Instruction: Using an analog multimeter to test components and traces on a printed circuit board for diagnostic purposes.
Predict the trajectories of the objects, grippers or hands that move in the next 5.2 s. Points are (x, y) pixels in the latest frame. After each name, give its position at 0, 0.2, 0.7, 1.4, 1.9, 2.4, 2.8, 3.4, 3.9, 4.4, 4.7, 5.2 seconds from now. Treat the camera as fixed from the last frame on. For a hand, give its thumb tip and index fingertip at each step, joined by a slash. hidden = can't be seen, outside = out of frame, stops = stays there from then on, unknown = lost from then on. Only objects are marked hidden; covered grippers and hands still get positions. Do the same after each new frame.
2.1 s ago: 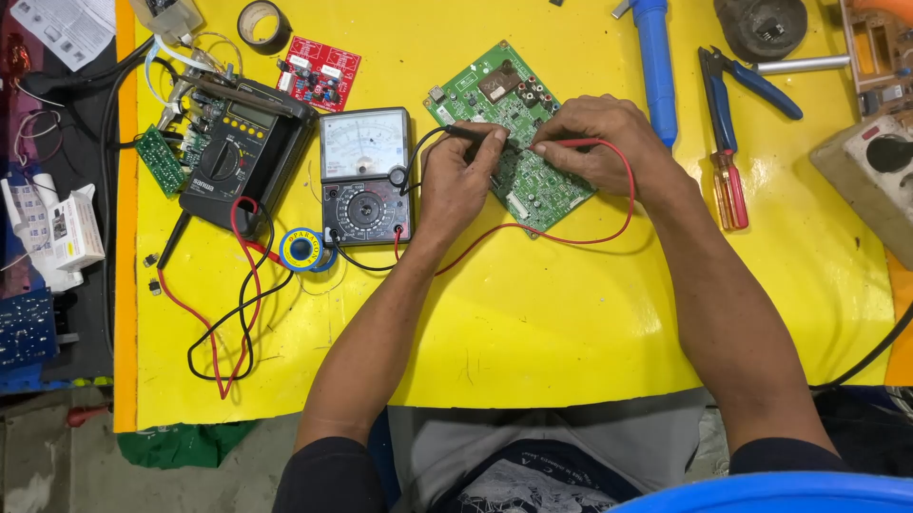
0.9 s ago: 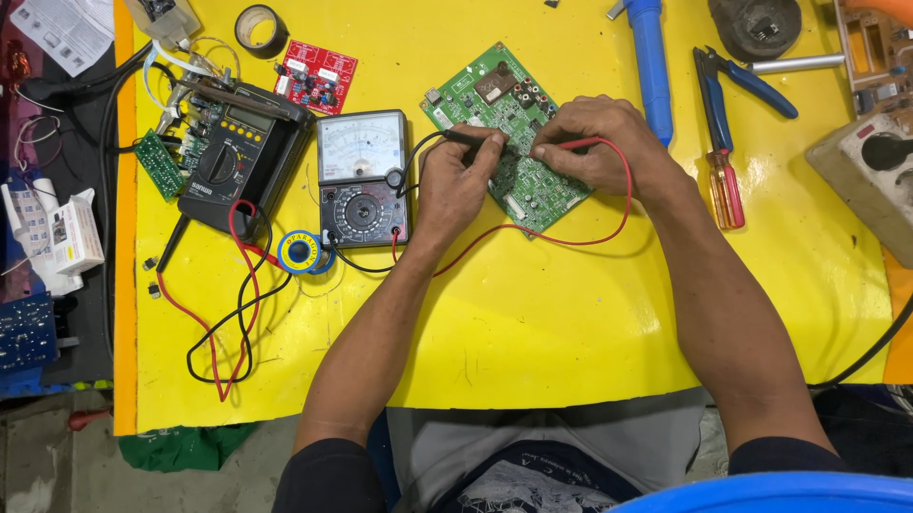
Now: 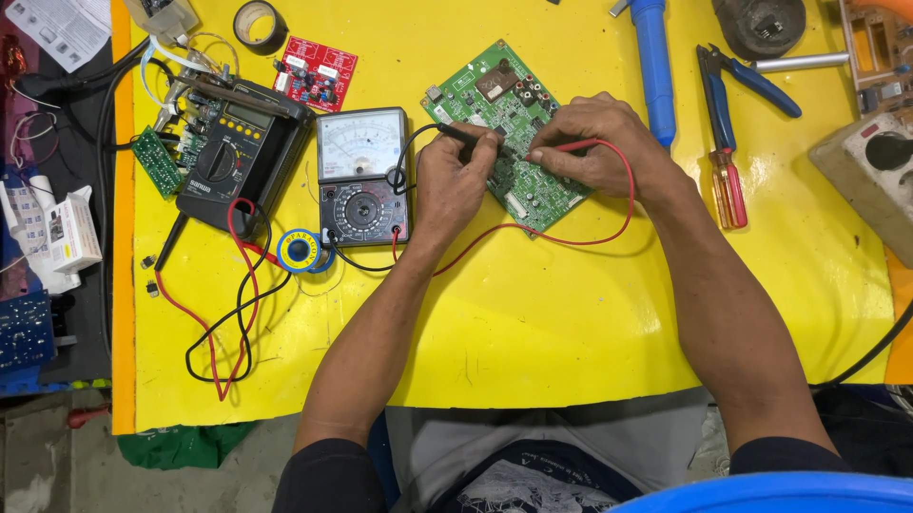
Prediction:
left hand: (493, 135)/(498, 146) (493, 136)/(499, 143) (496, 136)/(502, 145) (492, 135)/(499, 142) (490, 134)/(500, 141) (487, 134)/(496, 143) (491, 136)/(500, 146) (487, 134)/(494, 146) (485, 136)/(494, 147) (484, 134)/(491, 146) (477, 138)/(484, 147) (472, 138)/(483, 146)

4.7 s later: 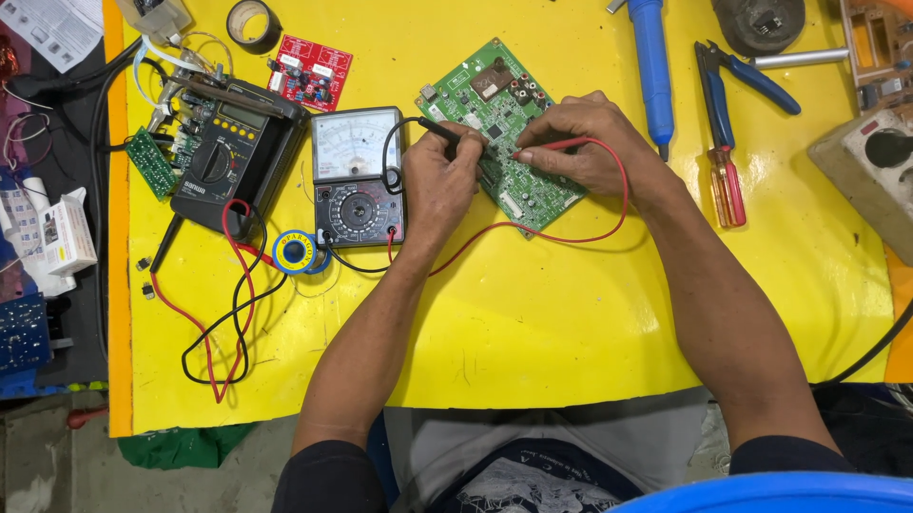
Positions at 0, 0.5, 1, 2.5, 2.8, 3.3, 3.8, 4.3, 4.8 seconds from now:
black multimeter probe: (447, 134) (444, 135) (444, 135) (458, 167) (456, 178) stops
red multimeter probe: (551, 145) (545, 152) (540, 158) (551, 157) (549, 161) (552, 181) stops
large green circuit board: (506, 138) (506, 138) (506, 138) (513, 144) (511, 148) (515, 158) stops
left hand: (473, 137)/(481, 146) (469, 137)/(479, 145) (468, 140)/(480, 144) (484, 161)/(489, 157) (484, 175)/(489, 173) (481, 177)/(490, 176) (484, 177)/(495, 181) (485, 180)/(493, 178) (481, 176)/(493, 173)
right hand: (517, 164)/(518, 152) (512, 170)/(517, 157) (507, 167)/(508, 154) (513, 166)/(515, 155) (513, 164)/(513, 154) (519, 185)/(523, 173) stops

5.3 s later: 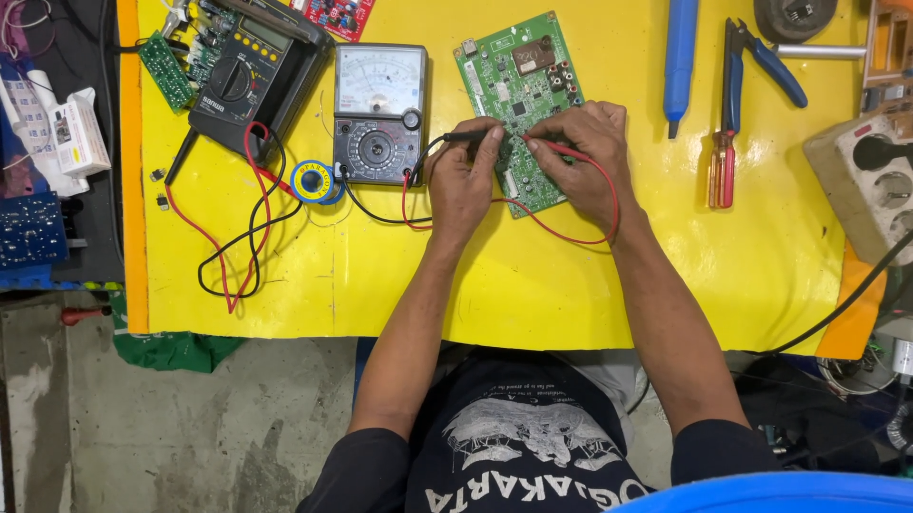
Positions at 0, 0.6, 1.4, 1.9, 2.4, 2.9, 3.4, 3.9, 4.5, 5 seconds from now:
left hand: (498, 132)/(505, 127) (496, 130)/(503, 126) (498, 131)/(505, 124) (497, 129)/(507, 123) (494, 127)/(501, 120) (494, 127)/(501, 120) (494, 126)/(501, 119) (492, 123)/(499, 117) (491, 124)/(498, 117) (482, 124)/(487, 118)

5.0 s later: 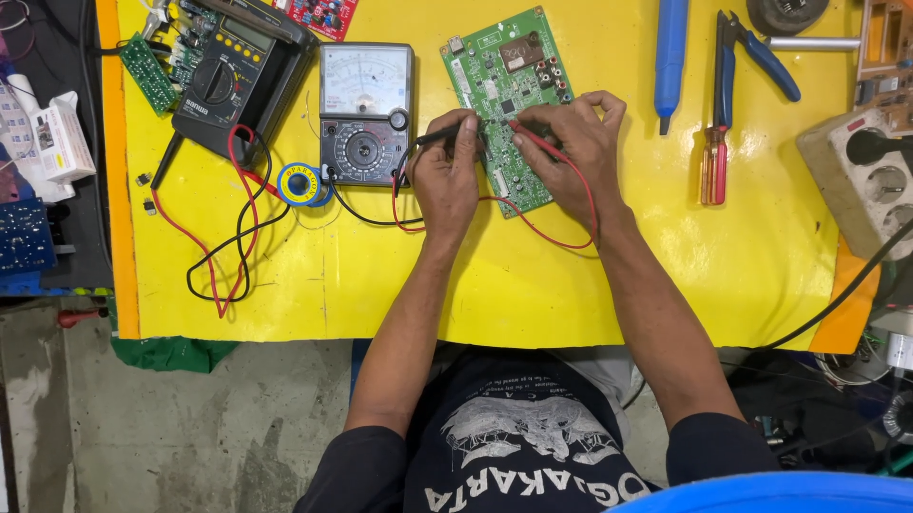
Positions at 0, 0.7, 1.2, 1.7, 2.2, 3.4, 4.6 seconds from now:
black multimeter probe: (444, 133) (446, 133) (446, 134) (447, 133) (441, 133) (473, 143) (484, 135)
red multimeter probe: (536, 140) (528, 144) (529, 143) (528, 143) (540, 148) (582, 124) (564, 136)
large green circuit board: (516, 111) (516, 111) (516, 111) (516, 111) (516, 111) (539, 94) (543, 90)
left hand: (470, 123)/(475, 116) (472, 125)/(477, 123) (475, 125)/(480, 119) (475, 125)/(480, 119) (474, 127)/(479, 123) (504, 141)/(502, 123) (511, 127)/(513, 118)
right hand: (508, 135)/(518, 121) (500, 141)/(506, 124) (502, 140)/(506, 126) (502, 141)/(506, 125) (512, 142)/(516, 134) (558, 113)/(562, 111) (536, 128)/(542, 125)

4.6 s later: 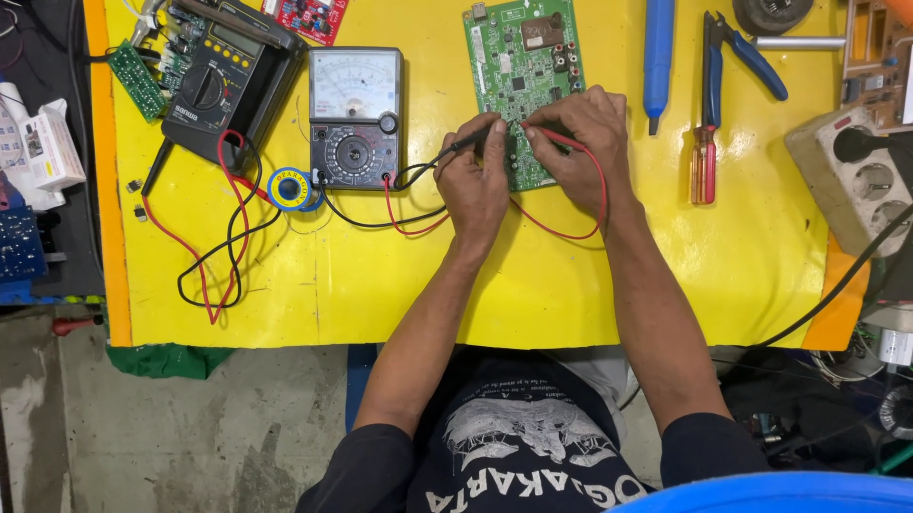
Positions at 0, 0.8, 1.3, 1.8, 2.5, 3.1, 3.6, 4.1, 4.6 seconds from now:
black multimeter probe: (474, 137) (498, 169) (500, 165) (495, 165) (515, 187) (522, 147) (529, 153) stops
red multimeter probe: (553, 137) (522, 136) (530, 134) (526, 136) (532, 177) (641, 88) (622, 135) (615, 139) (612, 139)
left hand: (500, 129)/(502, 120) (521, 146)/(525, 130) (518, 141)/(521, 126) (521, 147)/(519, 129) (535, 160)/(541, 153) (559, 141)/(551, 121) (561, 145)/(554, 130) stops
right hand: (525, 130)/(531, 126) (565, 179)/(556, 140) unknown

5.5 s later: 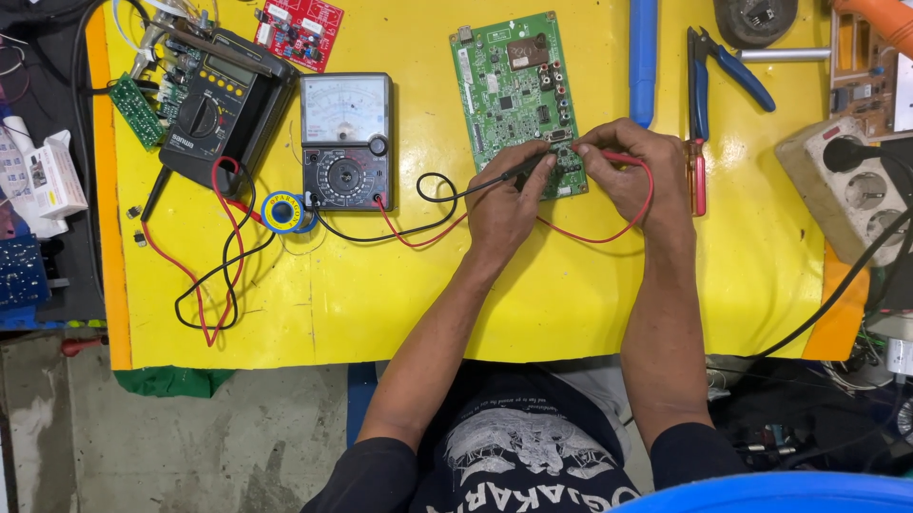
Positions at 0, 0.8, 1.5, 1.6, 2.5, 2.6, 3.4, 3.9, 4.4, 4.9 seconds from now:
black multimeter probe: (521, 168) (521, 168) (522, 167) (522, 168) (473, 152) (444, 138) (429, 87) stops
red multimeter probe: (603, 154) (605, 154) (604, 153) (604, 154) (573, 149) (560, 148) (529, 60) (518, 71) stops
left hand: (549, 157)/(546, 142) (549, 159)/(546, 142) (549, 158)/(546, 142) (549, 158)/(546, 141) (512, 141)/(512, 128) (484, 122)/(482, 110) (461, 76)/(461, 75) stops
right hand: (583, 149)/(583, 145) (584, 151)/(583, 145) (582, 150)/(582, 145) (582, 151)/(583, 145) (552, 136)/(551, 116) (541, 144)/(542, 124) (497, 62)/(504, 67) (490, 71)/(496, 72) (487, 61)/(492, 64) (486, 63)/(495, 66)

